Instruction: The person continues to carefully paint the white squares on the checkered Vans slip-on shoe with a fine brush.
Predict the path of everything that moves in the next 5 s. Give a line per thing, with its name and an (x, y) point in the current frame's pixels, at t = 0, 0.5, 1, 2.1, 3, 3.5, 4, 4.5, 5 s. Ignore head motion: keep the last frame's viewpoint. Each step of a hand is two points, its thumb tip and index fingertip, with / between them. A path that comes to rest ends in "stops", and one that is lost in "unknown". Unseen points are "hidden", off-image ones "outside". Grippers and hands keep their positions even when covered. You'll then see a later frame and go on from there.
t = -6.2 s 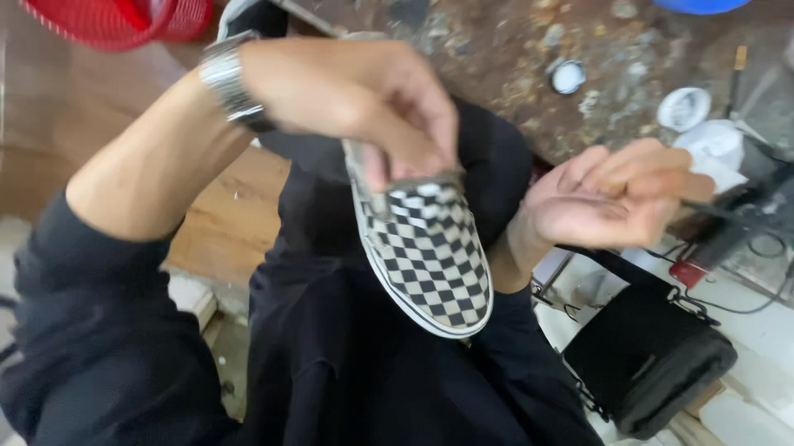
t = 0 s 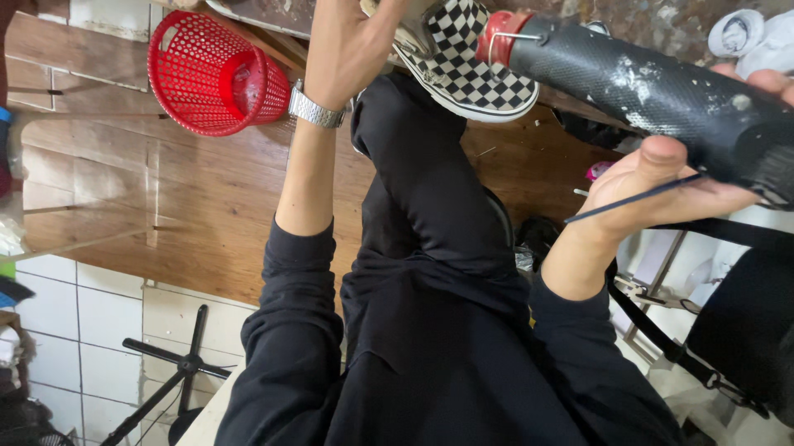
fine paintbrush: (658, 190) (646, 190) (652, 193) (643, 188) (636, 183) (636, 184) (650, 189) (634, 182) (647, 183)
black heat gun with red nozzle: (658, 94) (659, 92) (655, 92) (648, 88) (638, 94) (645, 87) (644, 102) (645, 87) (638, 91)
right hand: (658, 150)/(789, 110) (655, 149)/(793, 113) (654, 150)/(777, 124) (649, 151)/(774, 108) (635, 139)/(769, 100) (644, 145)/(777, 107) (647, 150)/(780, 114) (644, 145)/(779, 111) (643, 144)/(782, 110)

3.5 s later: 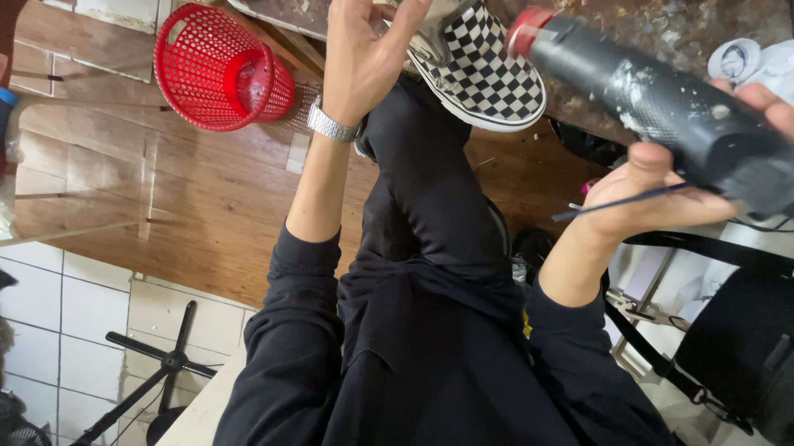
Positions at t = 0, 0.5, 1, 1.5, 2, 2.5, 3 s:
left hand: outside outside outside outside outside outside outside/(382, 32)

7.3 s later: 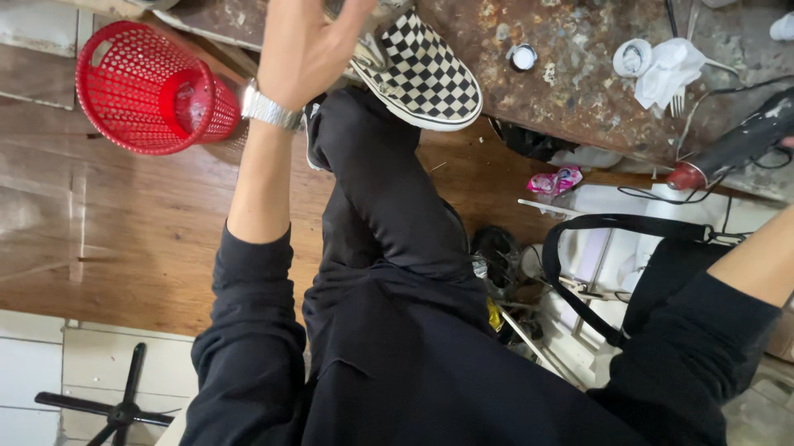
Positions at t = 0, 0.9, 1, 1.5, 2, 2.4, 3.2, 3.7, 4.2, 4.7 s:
checkered slip-on shoe: hidden (384, 16) (378, 18) (327, 44) (311, 84) (228, 130) (322, 106) (380, 68) (398, 51) (405, 39)
fine paintbrush: hidden hidden hidden (651, 214) (650, 227) (666, 265) (659, 230) (647, 159) (612, 70) (606, 70)

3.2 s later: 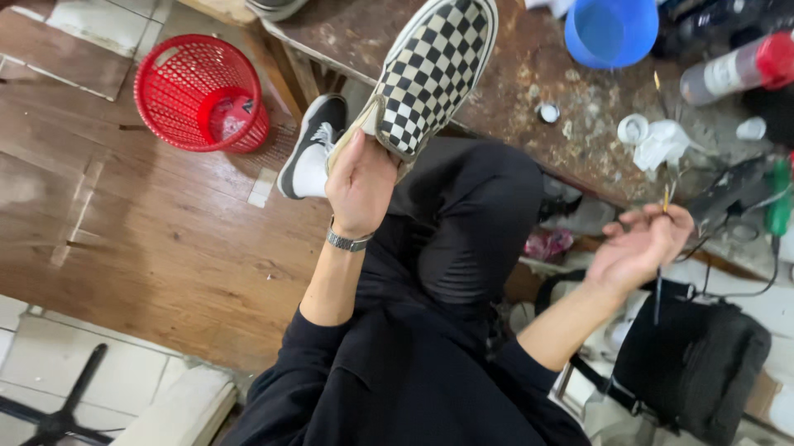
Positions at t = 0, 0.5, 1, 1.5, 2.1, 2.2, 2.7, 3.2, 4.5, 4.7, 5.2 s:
checkered slip-on shoe: (412, 97) (454, 83) (465, 77) (472, 69) (469, 77) (469, 72) (461, 64) (452, 53) (498, 115) (499, 114) (503, 109)
fine paintbrush: (661, 254) (650, 196) (626, 121) (622, 120) (621, 122) (625, 123) (585, 81) (597, 79) (596, 127) (593, 116) (594, 120)
left hand: (362, 129)/(387, 89) (409, 101)/(439, 75) (444, 102)/(430, 124) (446, 87)/(431, 117) (448, 103)/(448, 113) (447, 101)/(446, 111) (441, 87)/(442, 97) (430, 67)/(433, 78) (493, 126)/(487, 136) (493, 124)/(488, 134) (498, 115)/(489, 134)
right hand: (657, 220)/(669, 211) (628, 170)/(630, 163) (594, 105)/(585, 102) (588, 102)/(574, 106) (589, 107)/(576, 107) (600, 111)/(590, 108) (568, 74)/(556, 80) (587, 73)/(574, 80) (577, 119)/(564, 127) (576, 112)/(564, 119) (579, 116)/(569, 121)

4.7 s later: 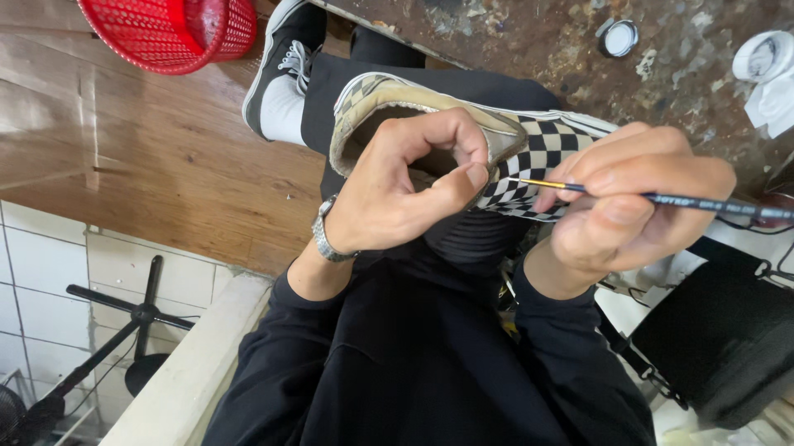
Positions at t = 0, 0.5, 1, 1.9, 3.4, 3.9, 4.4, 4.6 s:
fine paintbrush: (664, 199) (662, 208) (640, 219) (636, 217) (638, 213) stops
right hand: (627, 205)/(611, 170) (631, 218)/(621, 172) (602, 232)/(607, 182) (593, 224)/(596, 184) (594, 218)/(594, 183) (597, 210)/(591, 184) stops

